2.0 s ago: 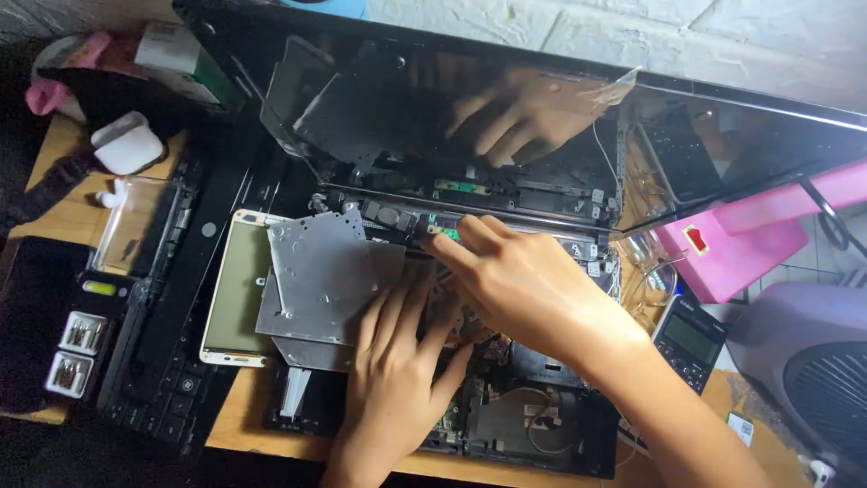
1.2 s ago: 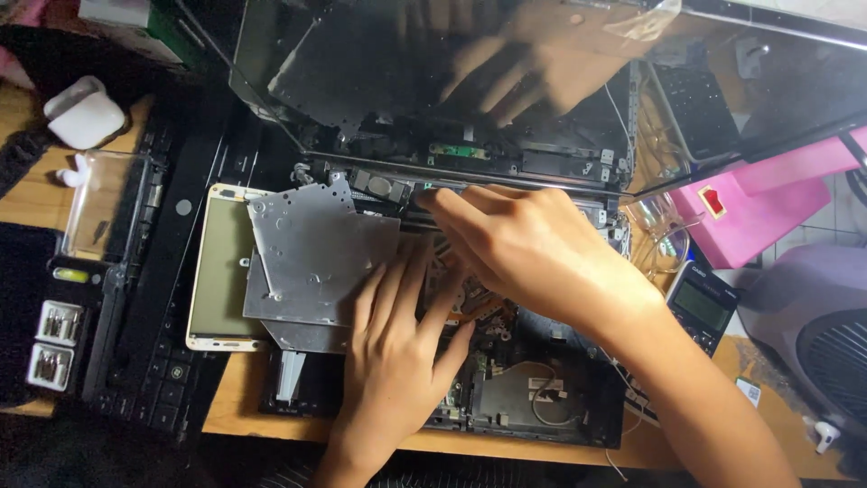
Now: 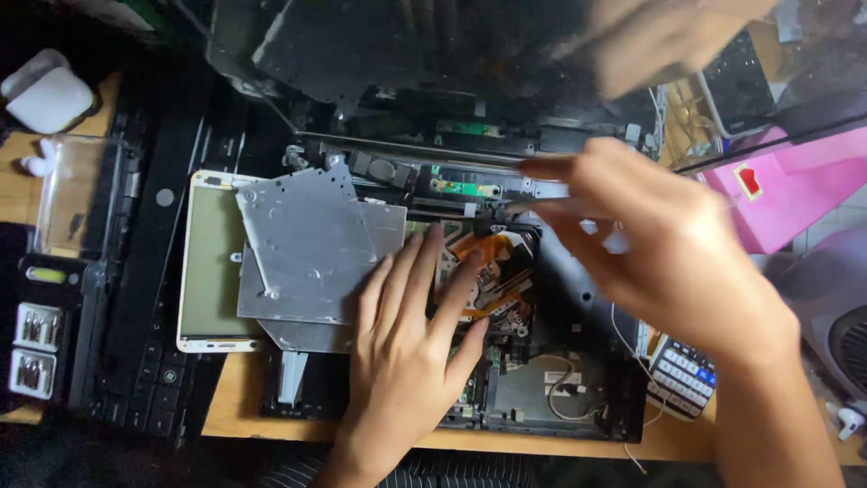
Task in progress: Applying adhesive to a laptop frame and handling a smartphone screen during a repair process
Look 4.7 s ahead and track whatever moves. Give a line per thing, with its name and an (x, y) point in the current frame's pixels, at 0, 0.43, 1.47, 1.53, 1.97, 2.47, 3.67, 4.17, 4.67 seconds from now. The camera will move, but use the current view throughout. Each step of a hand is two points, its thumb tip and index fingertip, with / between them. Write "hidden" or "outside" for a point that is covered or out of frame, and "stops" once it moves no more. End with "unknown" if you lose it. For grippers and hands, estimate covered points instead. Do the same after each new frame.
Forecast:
white precision screwdriver: (562, 207) (645, 227) (560, 275) (558, 276) (555, 278) (551, 282) (537, 276) (536, 281) (543, 273)
left hand: (483, 310)/(477, 250) (475, 304)/(461, 245) (467, 296)/(451, 247) (467, 296)/(451, 247) (466, 377)/(463, 343) (431, 487)/outside (466, 472)/(467, 458) (475, 473)/(469, 475) unknown
right hand: (545, 211)/(539, 192) (652, 227)/(641, 214) (551, 281)/(550, 267) (551, 281)/(549, 268) (559, 288)/(551, 264) (554, 296)/(544, 272) (541, 289)/(532, 268) (540, 293)/(531, 273) (549, 288)/(540, 269)

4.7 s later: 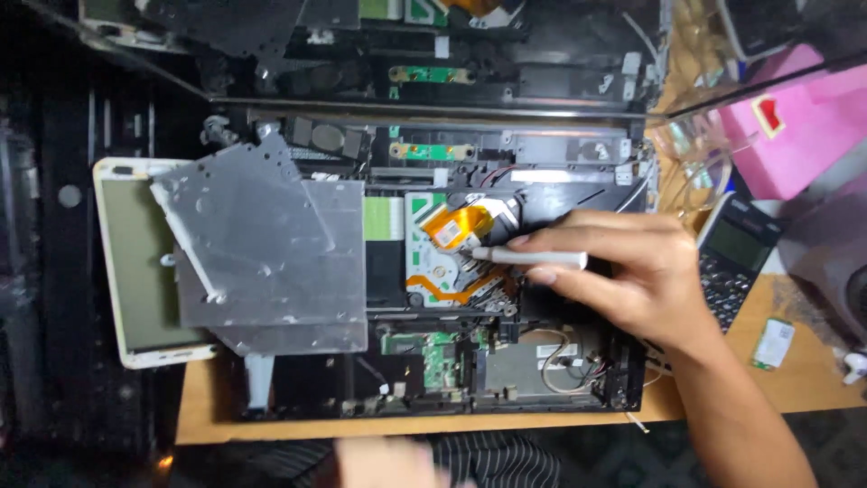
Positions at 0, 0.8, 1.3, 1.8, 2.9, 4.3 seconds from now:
white precision screwdriver: (527, 256) (527, 293) (550, 292) (539, 292) (495, 262) (557, 279)
right hand: (534, 274)/(523, 251) (525, 309)/(522, 275) (539, 299)/(536, 276) (528, 303)/(525, 280) (502, 280)/(504, 263) (555, 262)/(555, 251)

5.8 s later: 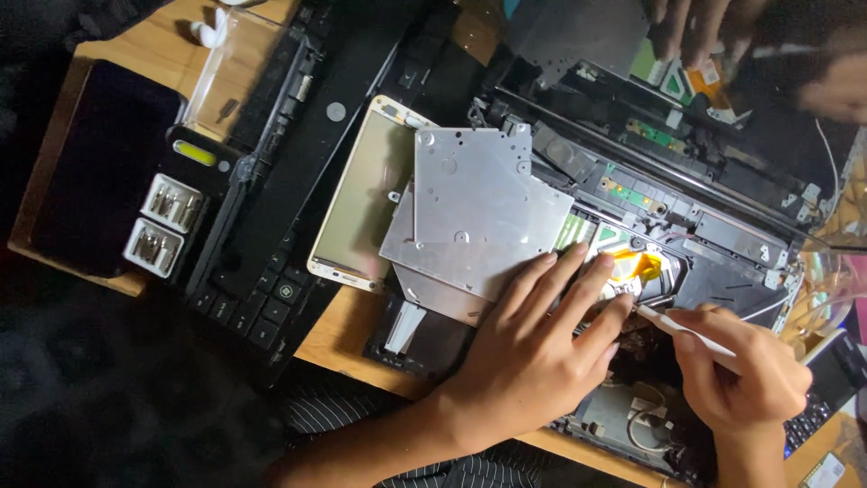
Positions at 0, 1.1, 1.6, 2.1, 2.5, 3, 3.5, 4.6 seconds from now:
left hand: (612, 324)/(622, 301) (625, 333)/(646, 299) (621, 333)/(655, 303) (622, 332)/(645, 301) (622, 328)/(640, 300) (621, 327)/(636, 298) (620, 327)/(635, 298) (611, 322)/(641, 269)
right hand: (685, 322)/(692, 318) (671, 328)/(698, 291) (670, 331)/(690, 299) (654, 337)/(678, 310) (665, 331)/(681, 310) (665, 329)/(675, 311) (666, 329)/(678, 305) (669, 322)/(682, 307)

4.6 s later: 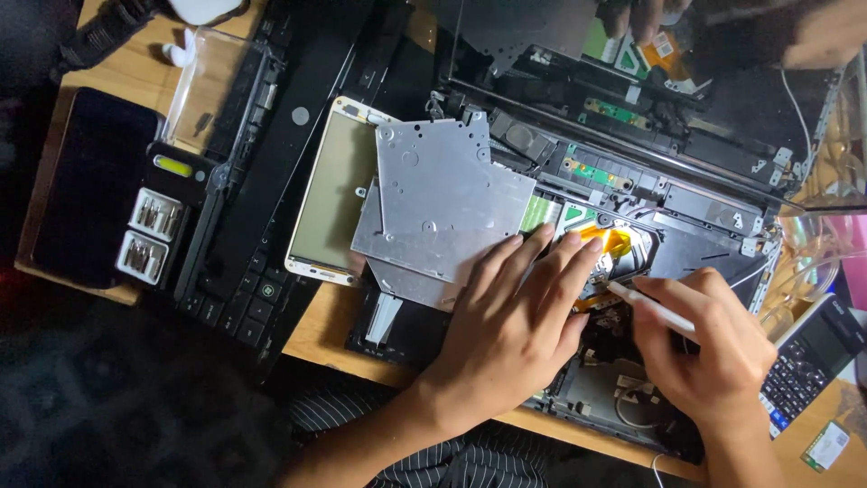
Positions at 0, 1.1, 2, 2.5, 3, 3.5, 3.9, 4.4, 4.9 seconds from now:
white precision screwdriver: (653, 308) (653, 303) (629, 287) (622, 285) (620, 307) (666, 302) (659, 293) hidden hidden
left hand: (579, 300)/(595, 245) (587, 308)/(600, 246) (591, 309)/(604, 247) (591, 300)/(611, 250) (595, 302)/(604, 263) (590, 304)/(610, 251) (593, 305)/(599, 250) (607, 301)/(608, 248) (602, 305)/(602, 254)
right hand: (638, 297)/(650, 281) (640, 303)/(654, 268) (630, 289)/(636, 281) (630, 298)/(631, 277) (618, 299)/(621, 286) (659, 302)/(675, 301) (661, 293)/(654, 289) (626, 271)/(657, 278) (621, 259)/(649, 273)

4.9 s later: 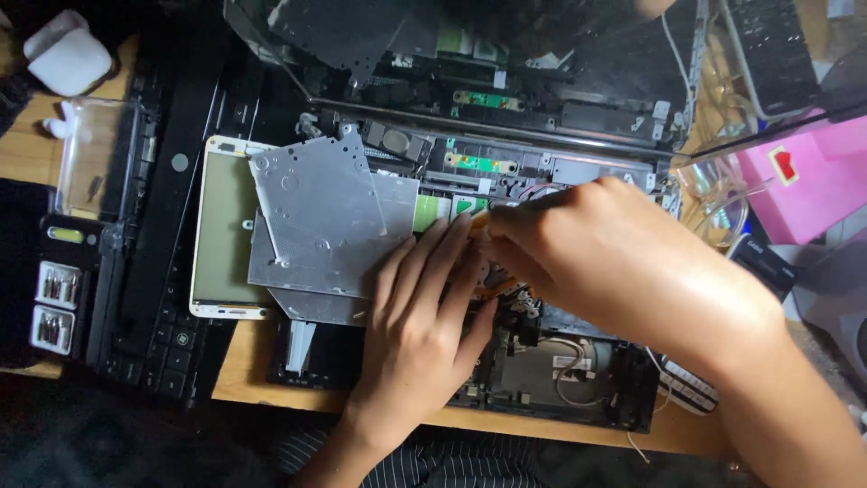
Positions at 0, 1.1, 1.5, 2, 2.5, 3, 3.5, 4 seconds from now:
left hand: (493, 292)/(480, 241) (487, 294)/(476, 237) (486, 295)/(471, 239) (474, 294)/(460, 244) (474, 296)/(457, 241) (472, 297)/(457, 247) (461, 299)/(444, 245) (462, 291)/(450, 243)
right hand: (501, 243)/(531, 251) (501, 282)/(482, 252) (496, 254)/(506, 250) (514, 271)/(502, 237) (514, 273)/(494, 243) (508, 260)/(490, 239) (516, 261)/(494, 228) (501, 260)/(475, 227)

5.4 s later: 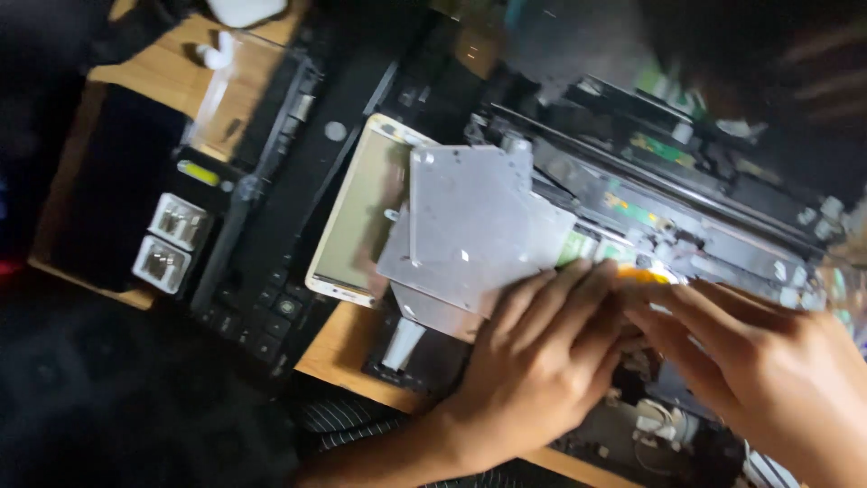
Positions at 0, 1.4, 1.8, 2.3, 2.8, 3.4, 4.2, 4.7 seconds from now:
white precision screwdriver: hidden (769, 339) (763, 344) (786, 349) (802, 353) outside (834, 309) (788, 305)
white-framed smartphone screen: (370, 210) (370, 210) (379, 208) (362, 220) (264, 202) (596, 283) (610, 296) (609, 304)
left hand: (630, 328)/(628, 290) (373, 356)/(352, 319) (378, 282)/(331, 257) (340, 275)/(327, 284) (221, 280)/(197, 271) (552, 306)/(537, 274) (569, 313)/(560, 274) (563, 308)/(545, 262)
right hand: (647, 323)/(637, 300) (743, 343)/(722, 319) (738, 342)/(727, 338) (750, 335)/(761, 331) (783, 329)/(787, 333) outside (824, 281)/(821, 294) (773, 280)/(779, 293)

